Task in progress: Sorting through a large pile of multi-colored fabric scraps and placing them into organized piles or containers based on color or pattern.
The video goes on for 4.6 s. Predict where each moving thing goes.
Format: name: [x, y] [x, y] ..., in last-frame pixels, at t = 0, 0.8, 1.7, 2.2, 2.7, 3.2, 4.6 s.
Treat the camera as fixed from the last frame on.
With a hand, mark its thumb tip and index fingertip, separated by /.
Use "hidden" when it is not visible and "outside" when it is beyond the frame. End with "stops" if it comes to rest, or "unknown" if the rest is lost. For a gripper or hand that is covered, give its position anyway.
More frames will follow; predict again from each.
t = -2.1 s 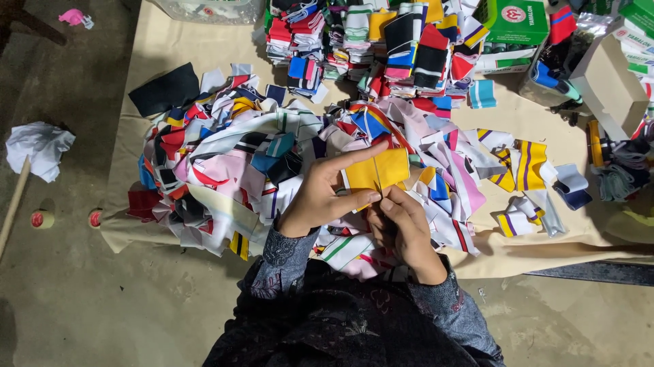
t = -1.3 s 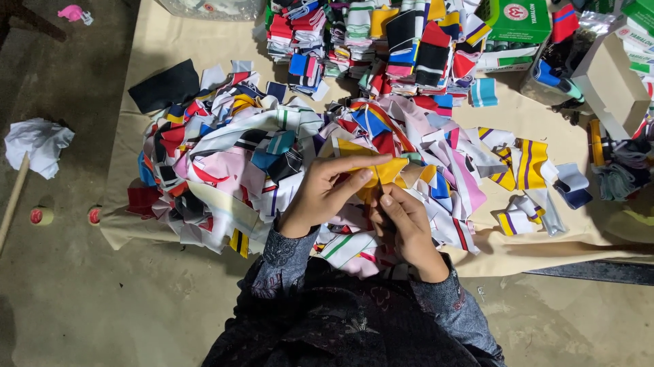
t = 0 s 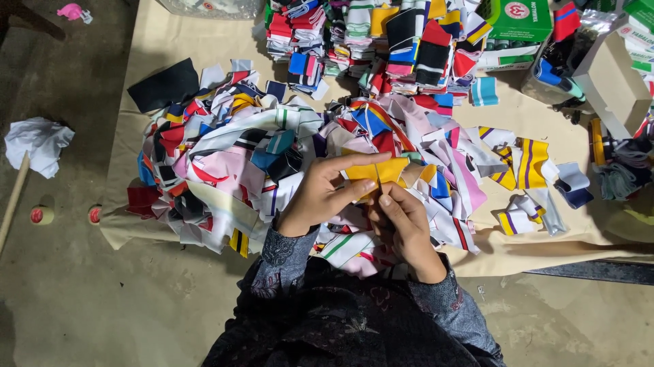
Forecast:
left hand: [376, 183]/[387, 152] [378, 200]/[388, 155] [379, 199]/[388, 161] [373, 175]/[390, 157] [370, 186]/[376, 149] [379, 203]/[385, 154] [374, 176]/[389, 159]
right hand: [383, 193]/[369, 201] [384, 197]/[371, 206] [386, 198]/[373, 207] [386, 195]/[372, 206] [384, 195]/[373, 185] [388, 195]/[379, 181] [381, 191]/[373, 180]

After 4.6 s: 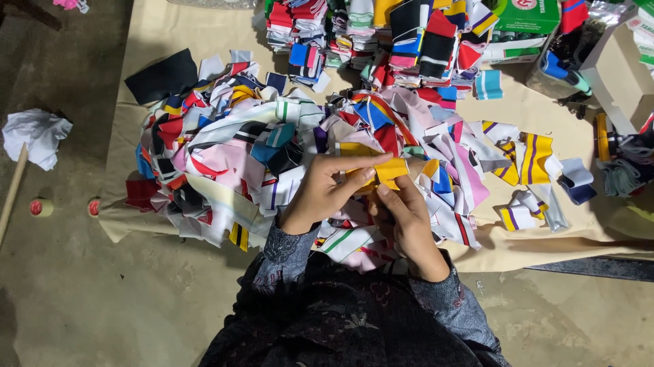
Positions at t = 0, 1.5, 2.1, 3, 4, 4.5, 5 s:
left hand: [377, 170]/[393, 154] [376, 202]/[388, 151] [371, 178]/[387, 154] [376, 195]/[389, 151] [372, 191]/[384, 147] [374, 198]/[386, 147] [376, 189]/[391, 151]
right hand: [383, 186]/[375, 175] [388, 192]/[380, 174] [384, 188]/[373, 179] [385, 187]/[371, 182] [384, 190]/[372, 180] [386, 188]/[373, 192] [382, 185]/[370, 198]

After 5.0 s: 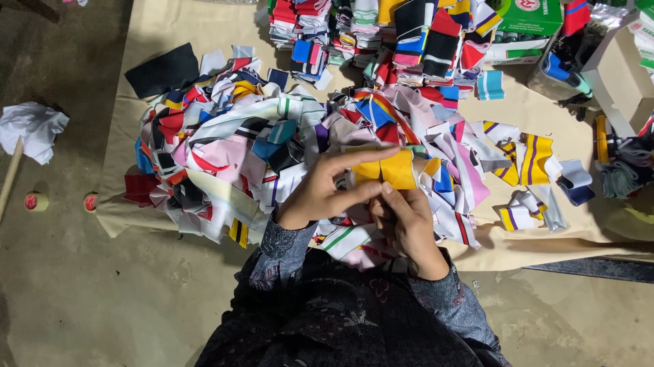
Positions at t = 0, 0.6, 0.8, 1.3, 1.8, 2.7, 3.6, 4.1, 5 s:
creased yellow fabric strip with white edge: [385, 171] [387, 172] [386, 173] [389, 175] [387, 175] [390, 176] [383, 185] [382, 187] [382, 191]
left hand: [382, 185]/[398, 147] [380, 185]/[396, 155] [380, 189]/[396, 159] [379, 178]/[398, 159] [382, 189]/[400, 160] [381, 181]/[400, 155] [380, 195]/[402, 161] [381, 199]/[404, 162] [377, 196]/[405, 168]

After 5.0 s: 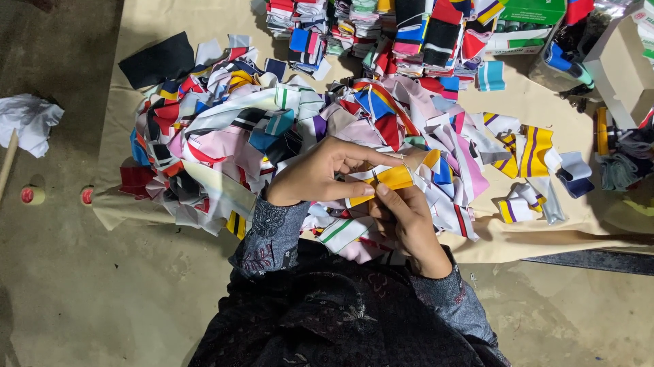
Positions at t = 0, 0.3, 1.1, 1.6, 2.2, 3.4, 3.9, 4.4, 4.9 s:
creased yellow fabric strip with white edge: [381, 182] [380, 185] [378, 188] [379, 186] [378, 188] [349, 182] [340, 186] [340, 186] [373, 184]
left hand: [376, 188]/[404, 159] [375, 191]/[404, 165] [371, 194]/[400, 168] [363, 193]/[391, 167] [367, 195]/[395, 167] [315, 189]/[326, 176] [290, 169]/[289, 153] [240, 78]/[241, 66] [361, 200]/[362, 183]
right hand: [383, 184]/[373, 197] [380, 186]/[371, 200] [379, 186]/[371, 203] [381, 187]/[374, 203] [379, 190]/[371, 202] [476, 203]/[475, 191] [374, 236]/[362, 219] [543, 247]/[534, 242] [437, 189]/[446, 176]

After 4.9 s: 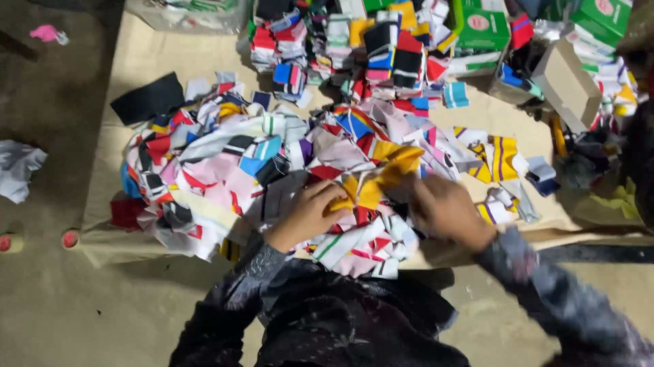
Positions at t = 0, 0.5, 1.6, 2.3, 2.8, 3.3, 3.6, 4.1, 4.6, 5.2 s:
creased yellow fabric strip with white edge: [355, 193] [337, 174] [337, 174] [337, 174] [331, 198] [361, 223] [346, 211] stops
long smooth yellow and white fabric strip: [399, 163] [399, 163] [399, 163] [399, 163] [372, 179] [378, 208] [387, 201] [383, 201] [367, 186] [334, 155]
left hand: [348, 216]/[347, 200] [342, 181]/[339, 179] outside outside [345, 211]/[348, 205] [375, 193]/[384, 160] [385, 183]/[389, 187] [375, 178]/[384, 172] [331, 146]/[337, 141] [306, 147]/[306, 137]

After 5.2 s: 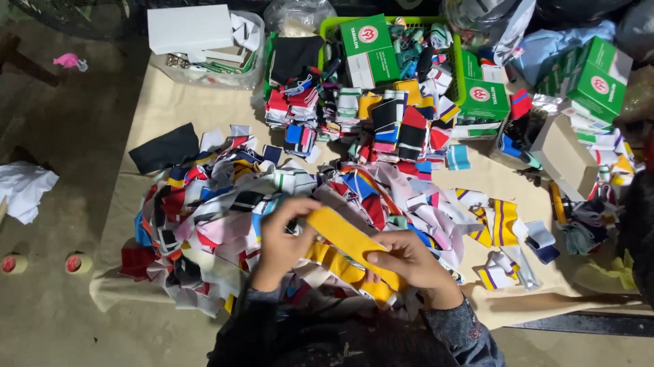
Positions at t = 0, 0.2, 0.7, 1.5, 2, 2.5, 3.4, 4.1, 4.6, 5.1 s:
long smooth yellow and white fabric strip: [349, 240] [382, 228] [396, 224] [358, 209] [323, 238] [362, 247] [374, 243] [399, 254] [390, 247] [361, 229]
small dark thread snips: hidden hidden hidden hidden [368, 267] [368, 267] [368, 267] [455, 284] [433, 247] [391, 242]
left hand: [322, 224]/[323, 217] [339, 243]/[334, 255] [381, 227]/[389, 236] [324, 165]/[323, 147] [296, 198]/[287, 187] [359, 203]/[354, 198] [376, 227]/[373, 214] [385, 230]/[396, 227] [382, 226]/[391, 225] [369, 230]/[381, 229]
right hand: [367, 259]/[354, 253] [398, 240]/[382, 232] [388, 242]/[392, 200] [400, 242]/[393, 235] [382, 254]/[378, 257] [380, 270]/[377, 273] [435, 279]/[440, 265] [439, 294]/[448, 271] [448, 251]/[433, 241] [396, 243]/[375, 250]

